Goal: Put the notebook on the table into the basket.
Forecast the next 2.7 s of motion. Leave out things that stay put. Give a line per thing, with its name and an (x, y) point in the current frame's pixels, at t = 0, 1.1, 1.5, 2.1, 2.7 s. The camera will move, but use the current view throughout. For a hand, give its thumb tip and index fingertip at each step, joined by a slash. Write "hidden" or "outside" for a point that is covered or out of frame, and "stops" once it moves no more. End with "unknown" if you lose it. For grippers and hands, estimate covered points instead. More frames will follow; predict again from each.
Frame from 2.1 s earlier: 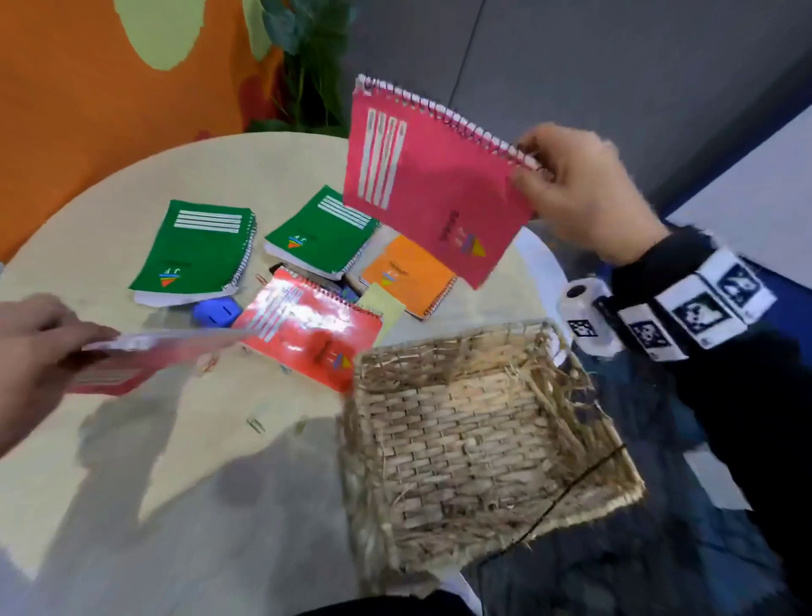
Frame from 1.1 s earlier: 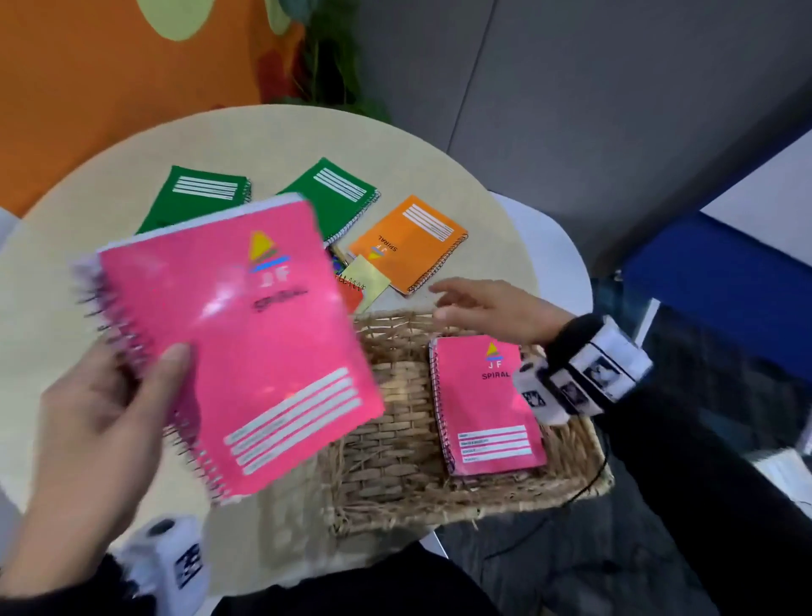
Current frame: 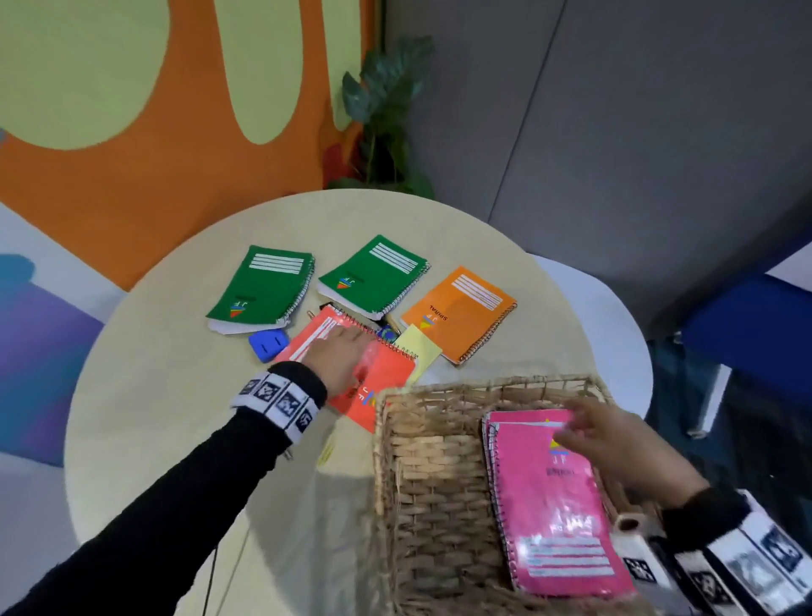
red spiral notebook: (362, 371) (296, 355) (300, 362) (310, 378) (518, 441)
green spiral notebook: (373, 276) (365, 267) (415, 240) (562, 540) (484, 455)
left hand: (356, 372)/(372, 336) (259, 352)/(269, 334) unknown
right hand: (552, 435)/(554, 409) (377, 297)/(381, 296) (451, 239)/(445, 237) (513, 457)/(527, 463) (557, 459)/(537, 412)

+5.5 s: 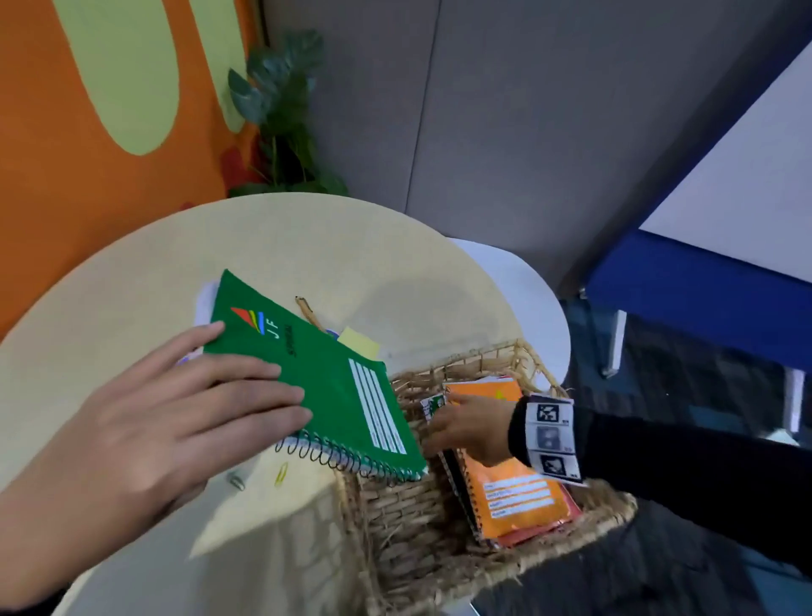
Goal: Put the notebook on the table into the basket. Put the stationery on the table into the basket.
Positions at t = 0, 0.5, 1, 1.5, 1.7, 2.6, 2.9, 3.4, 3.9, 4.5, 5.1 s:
green spiral notebook: (324, 381) (510, 480) (517, 450) (492, 440) stops
orange spiral notebook: (507, 470) (453, 450) stops
blue plastic block: (197, 367) (197, 367) (197, 367) (198, 356) (199, 354) (266, 373) (321, 378) (356, 420) (380, 448) stops
white marker with black cap: (289, 316) (289, 316) (289, 316) (289, 316) (289, 316) (397, 418) (404, 428) (419, 465) stops
yellow sticky note pad: (359, 344) (359, 344) (359, 344) (359, 344) (359, 344) (359, 344) (359, 344) (359, 344) (359, 344) (359, 344) (339, 362)
left hand: (235, 409)/(298, 411) (474, 447)/(511, 460) (272, 424)/(286, 403) (202, 369)/(181, 333) (204, 369)/(194, 349) (280, 398)/(269, 353) (334, 401)/(332, 344) (397, 435)/(403, 422) (424, 430)/(409, 417) (346, 378)/(309, 346) (334, 368)/(318, 369)
right hand: (464, 435)/(431, 437) (507, 446)/(467, 424) (542, 447)/(533, 440) (357, 295)/(356, 293) (289, 280)/(294, 282) (384, 403)/(393, 401) (416, 445)/(406, 422) (444, 449)/(465, 439) (470, 440)/(481, 427) (356, 286)/(365, 289) (317, 316)/(318, 305)

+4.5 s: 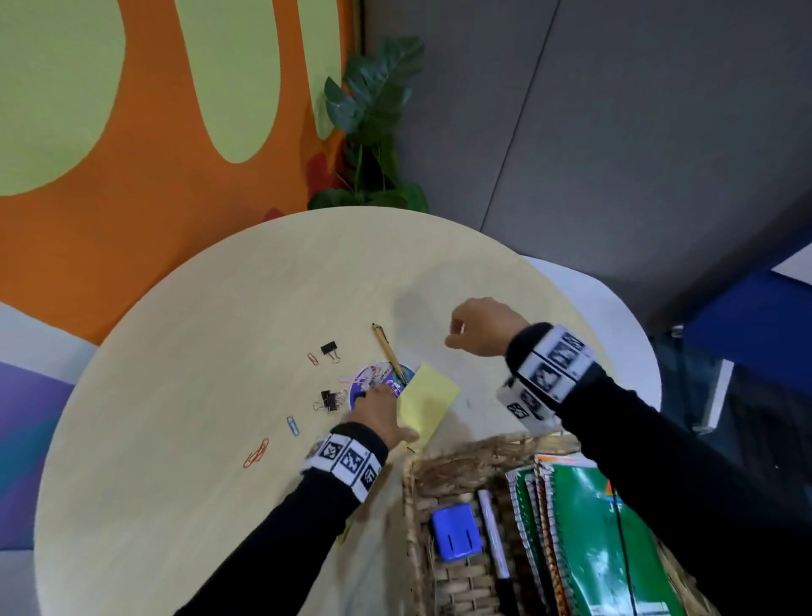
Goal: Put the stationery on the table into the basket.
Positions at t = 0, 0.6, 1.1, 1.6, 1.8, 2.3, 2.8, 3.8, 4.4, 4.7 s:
tan wooden pen: (387, 351) (381, 331) (483, 396) (483, 520) (483, 535) (483, 574) stops
yellow sticky note pad: (426, 404) (414, 414) (393, 373) (455, 454) (489, 477) (488, 477) (462, 477) stops
black binder clip: (331, 404) (331, 404) (331, 404) (331, 404) (331, 404) (331, 404) (331, 404) (329, 402) (441, 477) hidden
black binder clip: (326, 395) (326, 395) (326, 395) (326, 395) (326, 395) (326, 395) (326, 395) hidden (331, 389) (352, 406)
left hand: (421, 433)/(381, 388) (408, 419)/(390, 416) (382, 395)/(371, 386) (431, 476)/(422, 443) (459, 487)/(458, 454) (435, 473)/(445, 456) (420, 437)/(401, 420) (301, 411)/(299, 399) (335, 395)/(338, 389) (366, 417)/(364, 405)
right hand: (447, 338)/(454, 340) (391, 353)/(393, 339) (482, 406)/(498, 426) (487, 556)/(488, 521) (479, 578)/(487, 524) (552, 562)/(579, 589) (508, 514)/(523, 514) (331, 395)/(328, 381) (436, 493)/(434, 477) (469, 577)/(456, 566)

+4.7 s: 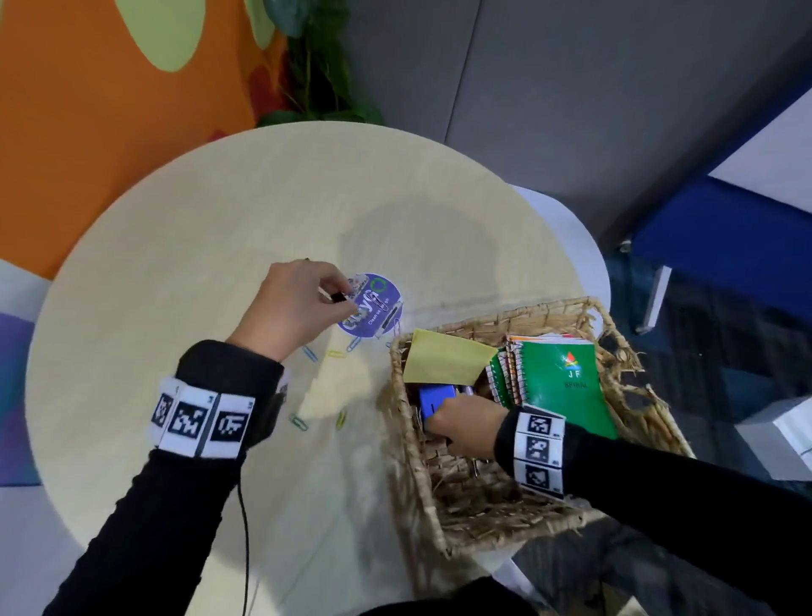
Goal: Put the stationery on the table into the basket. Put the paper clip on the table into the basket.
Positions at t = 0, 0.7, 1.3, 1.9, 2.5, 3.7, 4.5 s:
black binder clip: (344, 308) (344, 308) hidden hidden (341, 264) hidden hidden
left hand: (353, 304)/(350, 295) (480, 429)/(475, 429) (387, 321)/(386, 317) (289, 275)/(289, 264) (316, 262)/(305, 263) (463, 425)/(453, 422) (307, 357)/(309, 358)
right hand: (455, 434)/(443, 431) (549, 422)/(537, 391) (487, 305)/(486, 306) (331, 307)/(341, 290) (337, 270)/(345, 260) (517, 396)/(520, 382) (487, 365)/(487, 368)

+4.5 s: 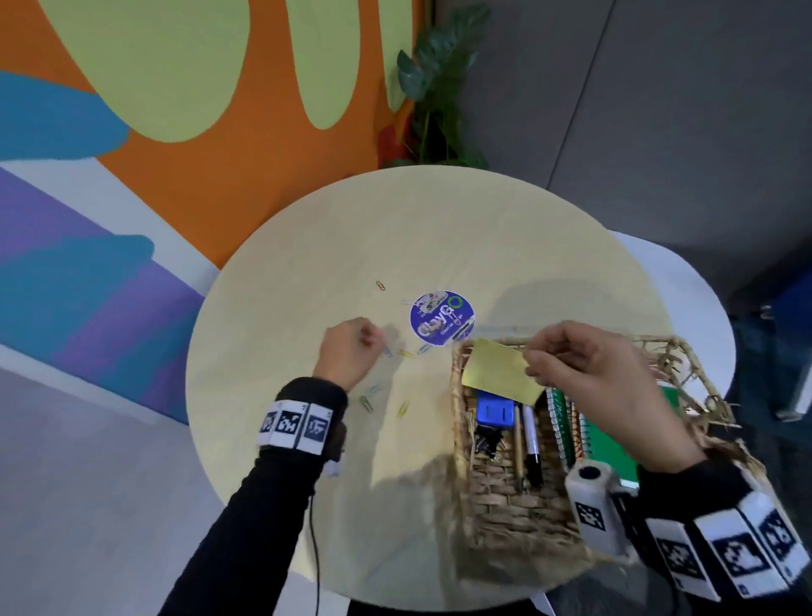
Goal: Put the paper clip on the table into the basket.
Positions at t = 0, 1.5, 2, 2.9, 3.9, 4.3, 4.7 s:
left hand: (382, 342)/(384, 344) (340, 408)/(334, 409) (459, 407)/(464, 410) (541, 467)/(539, 445) (355, 346)/(353, 352) (353, 344)/(352, 344) (349, 357)/(352, 359)
right hand: (530, 358)/(529, 359) (380, 299)/(379, 300) (513, 455)/(513, 458) (592, 405)/(588, 410) (383, 371)/(380, 369) (382, 385)/(377, 383) (377, 380)/(377, 379)

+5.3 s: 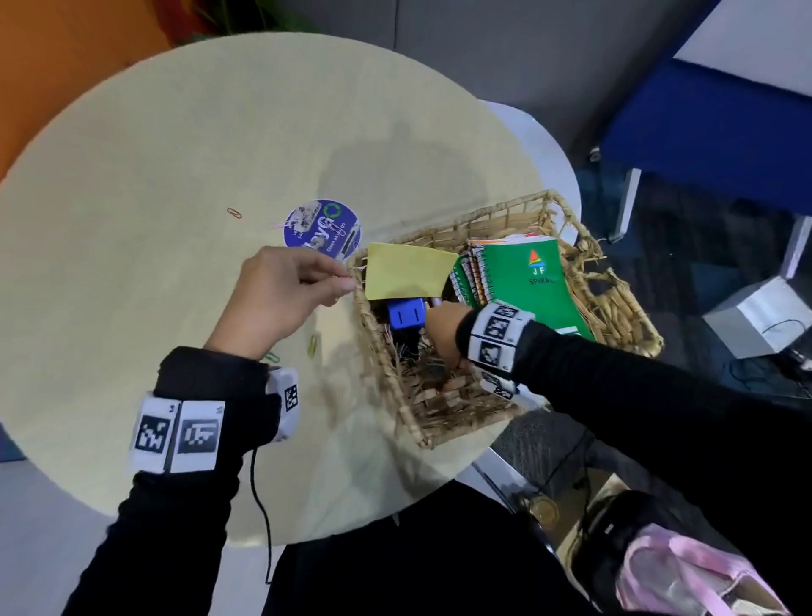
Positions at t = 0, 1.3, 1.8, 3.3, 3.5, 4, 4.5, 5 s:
red paper clip: (233, 212) (233, 212) (233, 212) (250, 209) (333, 307) hidden hidden hidden
left hand: (352, 281)/(349, 276) (389, 280)/(389, 281) (197, 292)/(206, 290) (246, 206)/(249, 206) (331, 311)/(334, 309) (449, 337)/(450, 345) (462, 318)/(462, 317) (257, 356)/(258, 345)
right hand: (440, 356)/(440, 344) (461, 275)/(461, 282) (265, 284)/(268, 281) (443, 357)/(445, 352) (435, 369)/(442, 349) (516, 309)/(514, 297) (537, 323)/(532, 316) (295, 332)/(280, 335)

